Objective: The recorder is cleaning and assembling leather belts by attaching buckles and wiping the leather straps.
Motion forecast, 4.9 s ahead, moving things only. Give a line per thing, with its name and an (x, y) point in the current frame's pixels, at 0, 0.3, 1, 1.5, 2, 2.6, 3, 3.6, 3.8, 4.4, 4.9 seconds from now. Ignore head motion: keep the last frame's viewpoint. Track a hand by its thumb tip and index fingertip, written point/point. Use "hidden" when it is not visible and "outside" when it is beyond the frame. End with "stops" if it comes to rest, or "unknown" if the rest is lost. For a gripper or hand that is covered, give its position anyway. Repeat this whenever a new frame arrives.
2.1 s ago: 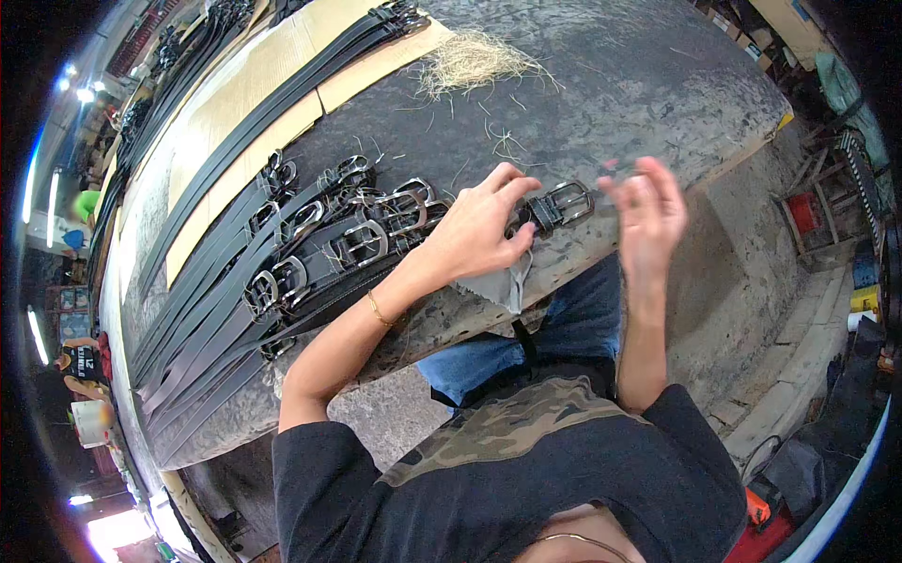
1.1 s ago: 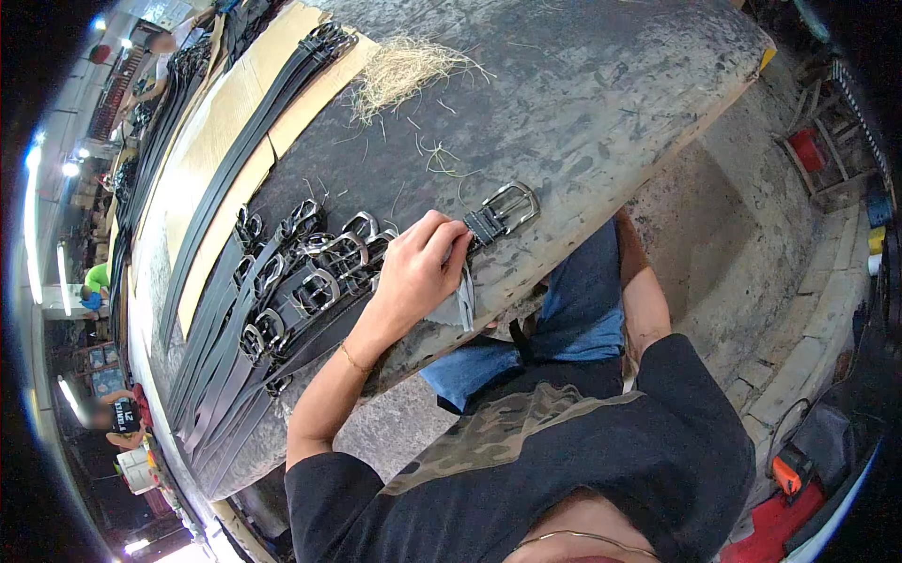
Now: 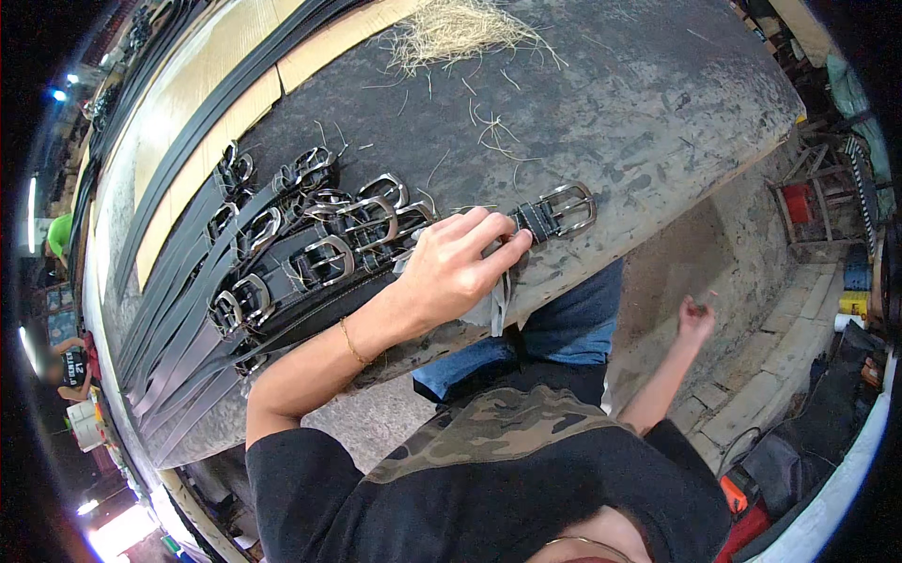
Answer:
green smouldering incense coil piece: (703, 301) (778, 209) (540, 209) (537, 211) (551, 187) (573, 186) (562, 221) (557, 231) (557, 230) (561, 229) (568, 227)
left hand: (489, 260)/(527, 236) (507, 262)/(525, 237) (505, 266)/(524, 239) (508, 266)/(523, 240) (496, 246)/(523, 223) (521, 239)/(511, 229) (519, 240)/(513, 227) (515, 244)/(513, 233) (515, 245)/(513, 232) (512, 246)/(513, 231) (505, 227)/(508, 212)
right hand: (707, 300)/(703, 301) (787, 244)/(782, 227) (551, 207)/(554, 200) (549, 209)/(552, 205) (565, 190)/(565, 184) (596, 198)/(600, 189) (572, 221)/(578, 219) (562, 232)/(569, 233) (561, 233)/(568, 234) (561, 231)/(569, 234) (564, 220)/(571, 224)

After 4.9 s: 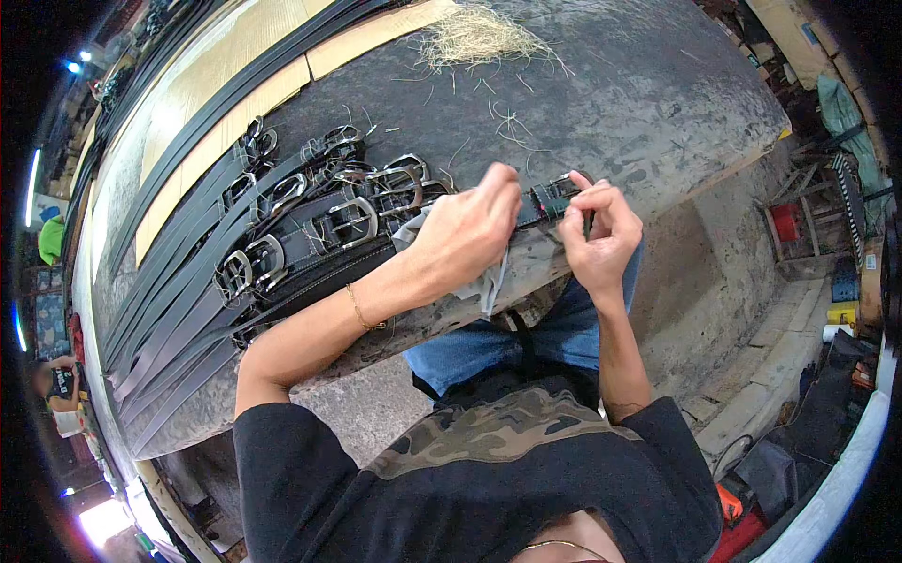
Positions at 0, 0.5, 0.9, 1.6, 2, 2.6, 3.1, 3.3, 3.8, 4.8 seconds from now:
black leather belt with metal buckle: (333, 277) (340, 276) (340, 276) (359, 275) (367, 274) (366, 274) (381, 282) (379, 285) (388, 279) (389, 278)
grey wiping cloth: (482, 281) (422, 221) (538, 184) (428, 253) (430, 254) (408, 257) (432, 287) (435, 281) (474, 289) (475, 286)
green smouldering incense coil piece: (571, 210) (711, 208) (729, 208) (725, 188) (725, 183) (696, 171) (716, 165) (703, 149) (581, 164) (575, 195)
left hand: (513, 210)/(516, 194) (508, 235)/(524, 197) (500, 256)/(528, 237) (534, 228)/(525, 211) (515, 211)/(509, 207) (522, 224)/(506, 195) (542, 256)/(530, 242) (571, 252)/(533, 212) (566, 232)/(559, 228) (559, 237)/(553, 229)
right hand: (567, 204)/(573, 206) (717, 228)/(721, 216) (730, 226)/(732, 217) (719, 206)/(726, 197) (720, 204)/(727, 195) (703, 192)/(705, 181) (721, 181)/(724, 174) (711, 172)/(711, 160) (599, 171)/(600, 163) (590, 193)/(594, 190)

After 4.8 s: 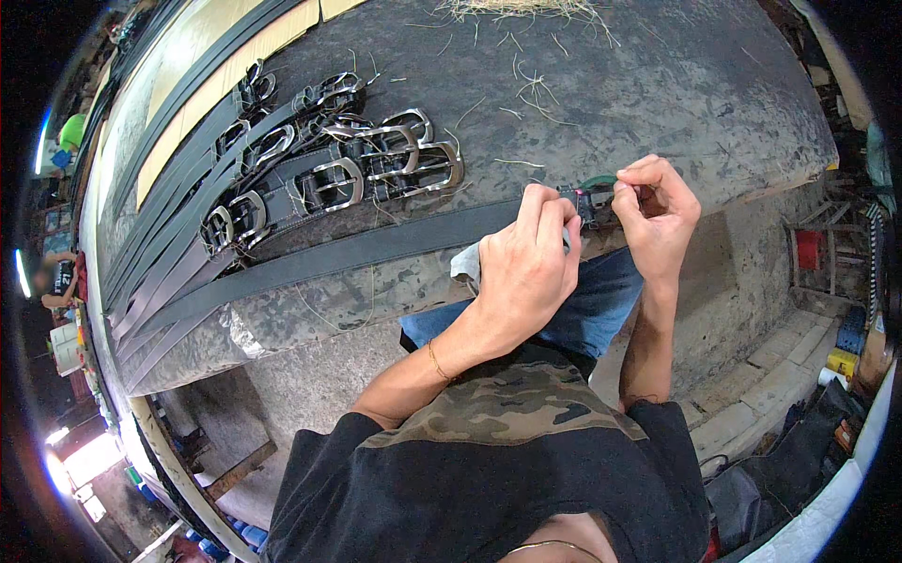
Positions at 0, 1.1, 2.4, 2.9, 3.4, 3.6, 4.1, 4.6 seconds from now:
black leather belt with metal buckle: (374, 248) (389, 246) (392, 245) (369, 261) (362, 256) stops
grey wiping cloth: (468, 266) (456, 271) (455, 273) (476, 280) (416, 228) (415, 226) (414, 228) (450, 220)
green smouldering incense coil piece: (598, 182) (585, 204) (574, 218) (604, 166) (575, 184) (574, 185) (571, 187) (644, 164)
left hand: (571, 225)/(565, 217) (550, 264)/(555, 256) (547, 266)/(553, 262) (517, 166)/(521, 134) (527, 204)/(530, 192) (529, 205)/(530, 198) (525, 205)/(530, 197) (543, 258)/(577, 246)
right hand: (615, 183)/(621, 180) (604, 203)/(610, 196) (593, 216)/(600, 209) (624, 174)/(630, 167) (592, 190)/(598, 182) (591, 192)/(597, 184) (589, 191)/(595, 186) (664, 180)/(667, 172)

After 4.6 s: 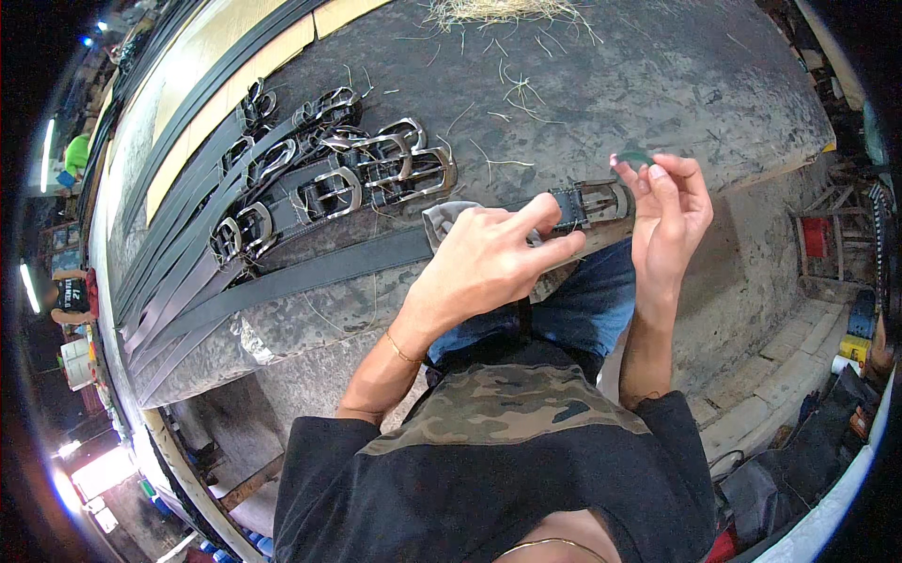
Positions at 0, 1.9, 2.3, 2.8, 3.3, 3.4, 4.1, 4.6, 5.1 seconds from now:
black leather belt with metal buckle: (366, 256) (369, 276) (335, 281) stops
grey wiping cloth: (447, 222) (496, 209) (480, 242) (462, 247) (465, 243) (465, 242) (464, 242) (453, 255) (443, 268)
green smouldering incense coil piece: (631, 156) (679, 151) (769, 177) (742, 181) (771, 178) (770, 181) (772, 162) (759, 165) (767, 173)
left hand: (539, 254)/(571, 241) (566, 235)/(600, 200) (503, 257)/(514, 228) (487, 253)/(495, 230) stops
right hand: (653, 170)/(655, 162) (681, 174)/(685, 163) (757, 202)/(767, 186) (745, 187)/(748, 178) (776, 191)/(776, 185) (776, 196)/(776, 182) (772, 147)/(775, 139) (754, 153)/(752, 135) (633, 229)/(629, 170)

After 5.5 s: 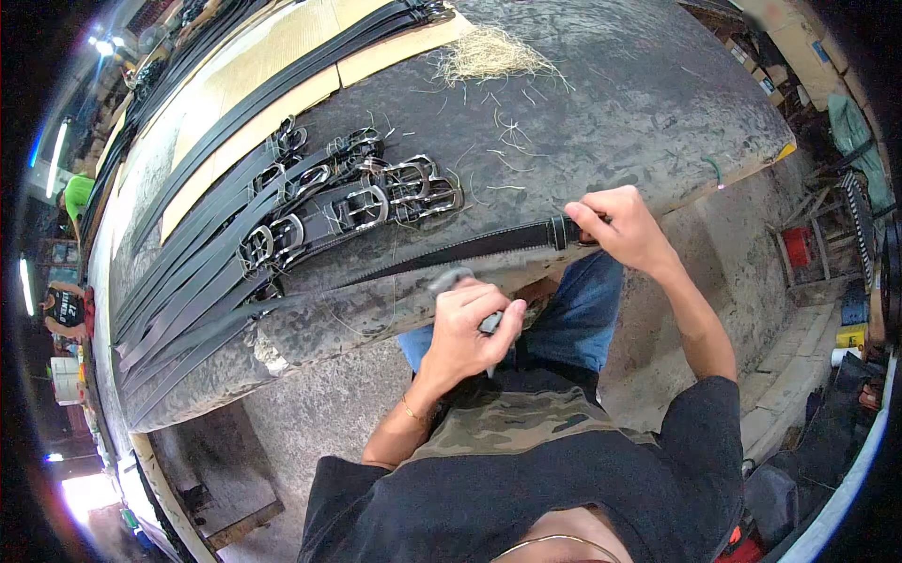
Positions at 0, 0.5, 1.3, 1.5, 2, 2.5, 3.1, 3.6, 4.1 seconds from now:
black leather belt with metal buckle: (381, 273) (362, 286) (218, 98) (212, 69) (264, 113) (264, 113) (269, 102) (275, 97) (277, 94)
grey wiping cloth: (472, 303) (444, 338) (70, 345) (56, 278) (95, 244) (168, 223) (203, 179) (183, 186) (184, 181)
stack of black buckled belts: (251, 99) (251, 99) (251, 99) (251, 99) (251, 99) (251, 99) (188, 97) (195, 81) (195, 73)
left hand: (522, 307)/(510, 318) (403, 279)/(441, 307) (47, 347)/(48, 332) unknown
right hand: (565, 221)/(576, 220) (577, 240)/(587, 255) outside outside outside/(470, 3) outside (463, 13)/(473, 2) (455, 13)/(469, 3) (434, 22)/(444, 7)

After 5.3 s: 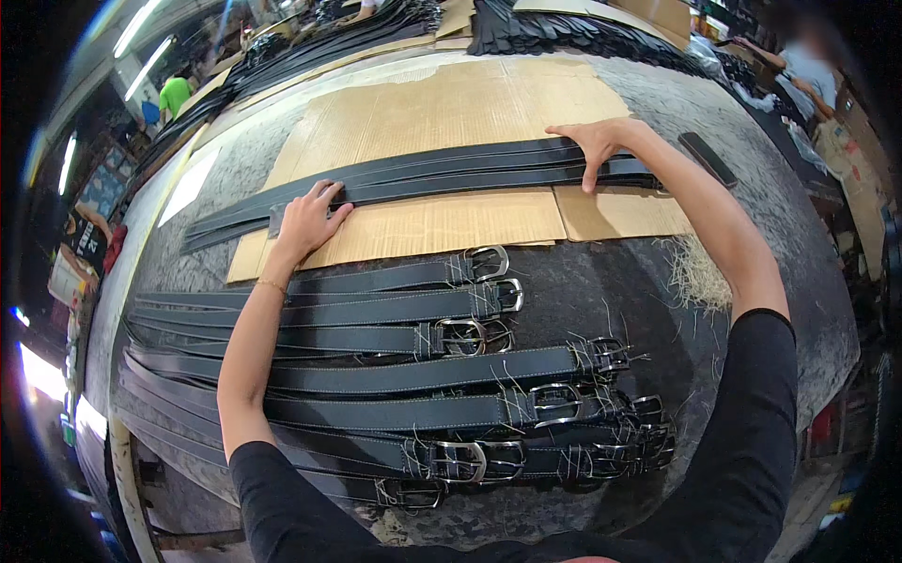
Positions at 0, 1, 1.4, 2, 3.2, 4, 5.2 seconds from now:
black leather belt with metal buckle: (437, 183) (406, 185) (371, 193) (374, 191) (432, 182) (432, 182) (413, 188)
grey wiping cloth: (279, 220) (282, 223) (234, 250) (256, 252) (257, 259) stops
stack of black buckled belts: (434, 172) (405, 173) (369, 181) (372, 179) (432, 170) (431, 172) (411, 175)
left hand: (349, 206)/(338, 184) (352, 206)/(340, 183) (293, 219)/(277, 204) (295, 215)/(282, 203) stops
right hand: (591, 193)/(547, 129) (531, 193)/(517, 152) (511, 190)/(507, 152) (513, 188)/(504, 152) (678, 179)/(680, 164) (653, 181)/(652, 158) (596, 190)/(544, 137)

